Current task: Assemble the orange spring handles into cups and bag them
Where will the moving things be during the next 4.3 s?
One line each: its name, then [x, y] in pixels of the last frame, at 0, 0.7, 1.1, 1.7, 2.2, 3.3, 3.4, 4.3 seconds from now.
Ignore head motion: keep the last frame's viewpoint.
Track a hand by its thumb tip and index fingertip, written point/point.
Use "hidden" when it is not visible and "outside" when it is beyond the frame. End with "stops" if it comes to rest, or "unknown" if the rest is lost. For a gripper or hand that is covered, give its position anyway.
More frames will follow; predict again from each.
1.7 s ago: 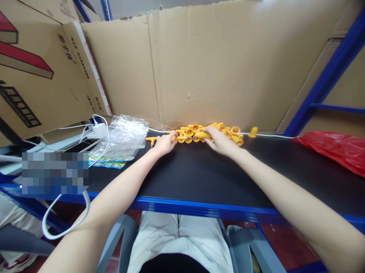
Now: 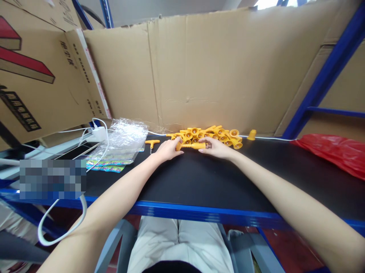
orange T-handle with metal spiral: [182, 146] [182, 146] [182, 146] [182, 145] [182, 146] [182, 145] [182, 145] [188, 141]
orange plastic cup sleeve: [199, 146] [197, 145] [197, 145] [197, 144] [198, 145] [198, 146] [198, 146] [204, 137]
right hand: [200, 150]/[199, 143] [200, 145]/[200, 143] [200, 142]/[202, 148] [202, 148]/[202, 142] [202, 146]/[202, 146] [202, 147]/[202, 146] [202, 147]/[202, 148] [207, 135]/[209, 137]

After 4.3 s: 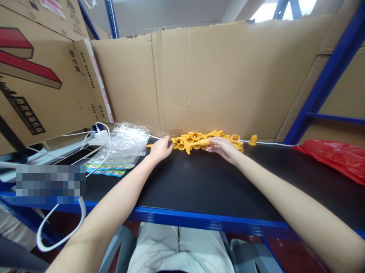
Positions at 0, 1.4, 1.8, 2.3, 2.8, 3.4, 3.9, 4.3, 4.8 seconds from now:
orange T-handle with metal spiral: [189, 146] [184, 135] [179, 136] [179, 136] hidden hidden hidden hidden hidden
orange plastic cup sleeve: [205, 142] [194, 135] [192, 135] hidden hidden hidden hidden hidden hidden
orange T-handle with metal spiral: [150, 146] [163, 146] [163, 147] [163, 146] [164, 146] [166, 146] [163, 148] [171, 152] [178, 157]
orange plastic cup sleeve: [253, 140] [253, 140] [253, 140] [254, 139] [255, 140] [258, 144] [243, 138] [227, 131] [201, 154]
left hand: [173, 146]/[171, 140] [163, 151]/[162, 150] [162, 151]/[162, 150] [161, 151]/[163, 151] [163, 150]/[165, 145] [166, 151]/[170, 145] [160, 153]/[164, 148] [165, 153]/[169, 150] [176, 158]/[175, 156]
right hand: [208, 140]/[210, 142] [188, 139]/[189, 134] [187, 136]/[187, 125] [254, 142]/[254, 139] [245, 143]/[248, 143] [248, 150]/[251, 148] unknown

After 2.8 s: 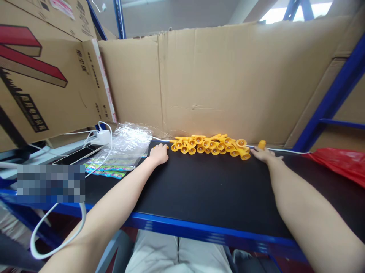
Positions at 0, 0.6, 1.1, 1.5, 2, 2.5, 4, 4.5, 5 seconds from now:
orange T-handle with metal spiral: [167, 149] [168, 148] [165, 150] [173, 155] [180, 160] [183, 161] [185, 156] stops
orange plastic cup sleeve: [261, 145] [265, 150] [250, 143] [233, 135] [205, 158] [204, 160] [202, 156] stops
left hand: [165, 152]/[167, 147] [168, 154]/[172, 147] [161, 155]/[166, 150] [167, 156]/[171, 152] [178, 161]/[178, 159] [181, 161]/[180, 160] [182, 159]/[183, 154] stops
right hand: [250, 148]/[254, 148] [253, 155]/[257, 153] unknown

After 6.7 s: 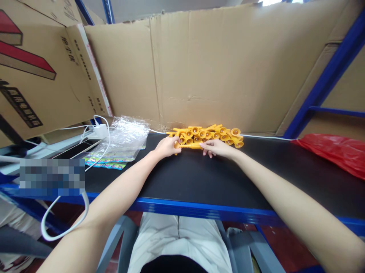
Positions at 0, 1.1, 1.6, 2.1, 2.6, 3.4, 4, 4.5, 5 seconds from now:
left hand: [179, 149]/[179, 144] [180, 149]/[180, 144] [180, 150]/[180, 144] [180, 150]/[180, 144] [181, 150]/[181, 145] [180, 149]/[180, 144] [180, 149]/[180, 144] [184, 146]/[182, 138] [173, 137]/[169, 131]

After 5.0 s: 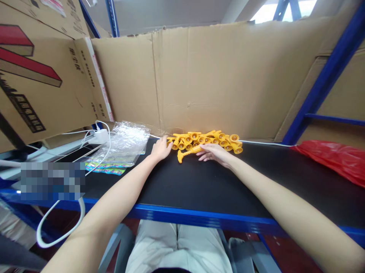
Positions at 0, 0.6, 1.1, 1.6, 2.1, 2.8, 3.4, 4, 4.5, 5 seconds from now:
orange T-handle with metal spiral: [181, 155] [196, 121] [183, 134] [182, 134] hidden hidden hidden hidden hidden hidden
orange plastic cup sleeve: [196, 150] [208, 119] [194, 134] [192, 133] hidden hidden hidden hidden hidden hidden
pile of orange corkscrews: [206, 140] [206, 140] [206, 140] [206, 141] [204, 140] [211, 140] [232, 141] [235, 143] stops
left hand: [173, 142]/[169, 137] [175, 147]/[171, 141] [176, 148]/[172, 141] [176, 149]/[172, 140] [167, 147]/[164, 142] [163, 151]/[160, 147] [154, 150]/[148, 143] [149, 148]/[150, 143] [144, 149]/[144, 145] [142, 140]/[144, 133]
right hand: [200, 145]/[200, 149] [203, 123]/[207, 117] [189, 138]/[186, 133] [186, 142]/[179, 134] [169, 135]/[169, 136] [176, 144]/[180, 143] [195, 145]/[198, 144] [198, 147]/[200, 143] stops

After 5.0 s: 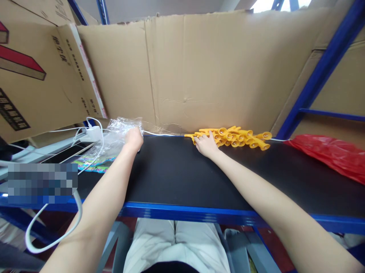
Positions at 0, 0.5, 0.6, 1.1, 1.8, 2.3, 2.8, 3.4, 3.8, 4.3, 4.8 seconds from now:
clear bag with colorful header: [118, 140] [163, 137] [165, 142] [165, 143] [165, 143] [166, 143] [164, 144] [160, 143] [171, 146] [173, 147] [174, 147]
assembled orange corkscrew: hidden [196, 136] [196, 136] [196, 137] [190, 127] [195, 136] [199, 153] [197, 152] [195, 150] [188, 153] [187, 153]
left hand: [137, 137]/[139, 130] [164, 147]/[173, 147] [165, 149]/[171, 152] [171, 148]/[167, 143] unknown
right hand: [196, 143]/[195, 138] [194, 143]/[198, 140] [194, 143]/[197, 140] [193, 144]/[196, 140] [195, 130]/[197, 127] [207, 139]/[208, 135] [208, 158]/[205, 154] [205, 157]/[204, 154] [200, 153]/[198, 150] [196, 157]/[193, 156] [194, 156]/[191, 155]

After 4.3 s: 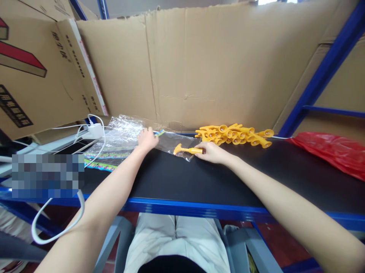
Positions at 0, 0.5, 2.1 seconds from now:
clear bag with colorful header: [174, 144] [175, 144] [187, 148]
assembled orange corkscrew: [189, 150] [188, 150] [178, 146]
left hand: [158, 135]/[154, 131] [153, 140]/[156, 136] [165, 148]/[168, 143]
right hand: [197, 154]/[194, 153] [195, 153]/[192, 152] [186, 149]/[185, 149]

